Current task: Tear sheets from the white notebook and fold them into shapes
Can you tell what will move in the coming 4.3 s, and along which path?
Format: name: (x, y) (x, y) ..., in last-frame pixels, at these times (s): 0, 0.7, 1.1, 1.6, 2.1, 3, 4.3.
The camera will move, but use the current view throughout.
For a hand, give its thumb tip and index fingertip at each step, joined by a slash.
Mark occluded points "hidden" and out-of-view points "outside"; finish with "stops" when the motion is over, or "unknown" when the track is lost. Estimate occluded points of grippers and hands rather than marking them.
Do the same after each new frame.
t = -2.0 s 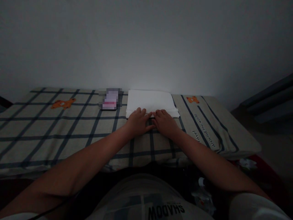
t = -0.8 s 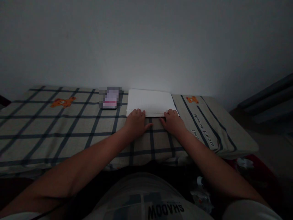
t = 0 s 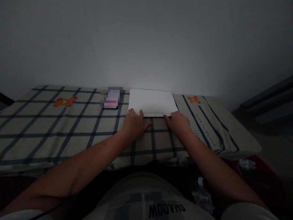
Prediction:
white perforated sheet of paper: (152, 102) (153, 103) (153, 103) (154, 104) (158, 102) (153, 134) (143, 138)
left hand: (151, 123)/(141, 110) (151, 123)/(149, 113) unknown
right hand: (165, 115)/(172, 118) (160, 118)/(160, 112) (156, 119)/(152, 114) (157, 118)/(153, 114) (166, 108)/(163, 107) (158, 111)/(166, 114) (149, 103)/(152, 106)

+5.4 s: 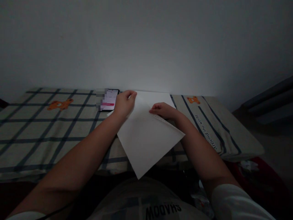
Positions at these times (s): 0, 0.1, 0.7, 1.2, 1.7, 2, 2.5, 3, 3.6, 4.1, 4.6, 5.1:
white perforated sheet of paper: (144, 130) (144, 129) (146, 112) (152, 110) (152, 110) (153, 110) (154, 114) (154, 118) stops
left hand: (135, 93)/(137, 96) (133, 92)/(134, 94) (121, 88)/(122, 91) (133, 95)/(132, 98) (131, 94)/(131, 97) (131, 94)/(131, 99) (137, 96)/(132, 105) (138, 97)/(132, 106) (138, 97)/(137, 98) (133, 93)/(136, 99) (138, 98)/(137, 102) unknown
right hand: (149, 112)/(153, 114) (151, 113)/(155, 115) (165, 104)/(168, 106) (171, 95)/(172, 96) (173, 93)/(176, 98) (172, 94)/(175, 98) (152, 94)/(150, 93) (141, 97)/(140, 99) (140, 97)/(140, 100) (140, 98)/(140, 100) (141, 98)/(141, 99) (142, 98)/(142, 101)

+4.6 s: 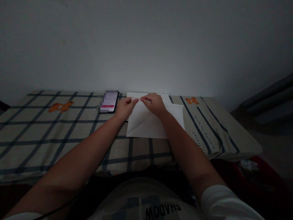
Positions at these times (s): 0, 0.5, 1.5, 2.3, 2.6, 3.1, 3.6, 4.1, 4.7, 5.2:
white perforated sheet of paper: (155, 119) (154, 121) (150, 115) (152, 116) (153, 120) stops
right hand: (141, 99)/(140, 100) (141, 100)/(141, 102) (154, 98)/(154, 100) (159, 104)/(159, 106) (159, 106)/(159, 107) (155, 110)/(151, 108) (155, 112)/(152, 109) (154, 112)/(151, 109) (150, 114)/(146, 107) (150, 112)/(146, 107)

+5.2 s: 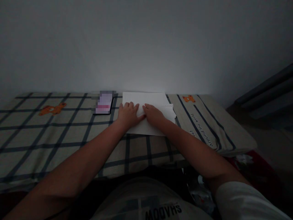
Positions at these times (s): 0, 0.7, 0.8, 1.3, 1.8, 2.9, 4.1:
white perforated sheet of paper: (148, 119) (148, 119) (148, 119) (148, 118) (148, 119) (146, 117) (150, 111)
left hand: (146, 114)/(138, 105) (146, 115)/(138, 105) (146, 115)/(138, 105) (146, 115)/(139, 104) (146, 114)/(138, 104) (136, 107)/(132, 97) (126, 96)/(126, 98)
right hand: (147, 112)/(143, 106) (151, 112)/(159, 107) (153, 112)/(161, 107) (156, 111)/(162, 105) (146, 111)/(145, 105) (165, 106)/(165, 106) (173, 95)/(175, 96)

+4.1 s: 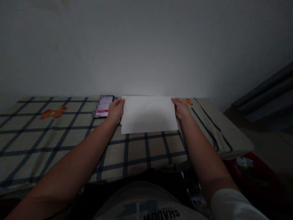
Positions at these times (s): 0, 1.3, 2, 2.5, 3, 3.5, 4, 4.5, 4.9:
white perforated sheet of paper: (149, 114) (149, 122) (149, 118) (152, 122) (153, 126) (152, 125) stops
left hand: (125, 100)/(125, 102) (133, 107)/(132, 104) (129, 102)/(127, 104) (131, 103)/(133, 104) (136, 106)/(135, 109) (133, 105)/(135, 107) (131, 103)/(129, 107) (135, 107)/(133, 108) (136, 107)/(137, 108)
right hand: (171, 98)/(173, 100) (137, 103)/(135, 104) (142, 102)/(143, 104) (141, 103)/(140, 104) (137, 105)/(137, 106) (138, 105)/(138, 106) (143, 105)/(142, 106) (140, 106)/(140, 107) (139, 107)/(139, 107)

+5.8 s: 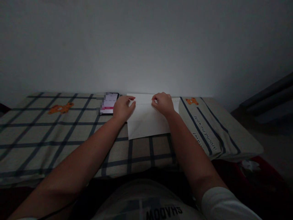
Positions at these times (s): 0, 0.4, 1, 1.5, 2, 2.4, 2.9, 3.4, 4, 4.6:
white perforated sheet of paper: (153, 119) (147, 123) (146, 123) (144, 125) (142, 127) (141, 127) (139, 128) (138, 128) (146, 118) (155, 121)
left hand: (135, 102)/(135, 100) (142, 107)/(141, 108) (140, 107)/(139, 108) (139, 106)/(138, 107) (140, 107)/(139, 108) (139, 107)/(138, 109) (141, 105)/(139, 108) (140, 105)/(138, 108) (130, 98)/(131, 97) (141, 106)/(142, 104)
right hand: (153, 101)/(152, 102) (144, 106)/(143, 107) (146, 104)/(146, 105) (146, 104)/(146, 105) (144, 105)/(144, 105) (151, 102)/(150, 102) (149, 101)/(148, 102) (158, 97)/(156, 98) (144, 105)/(143, 101) (146, 96)/(145, 92)

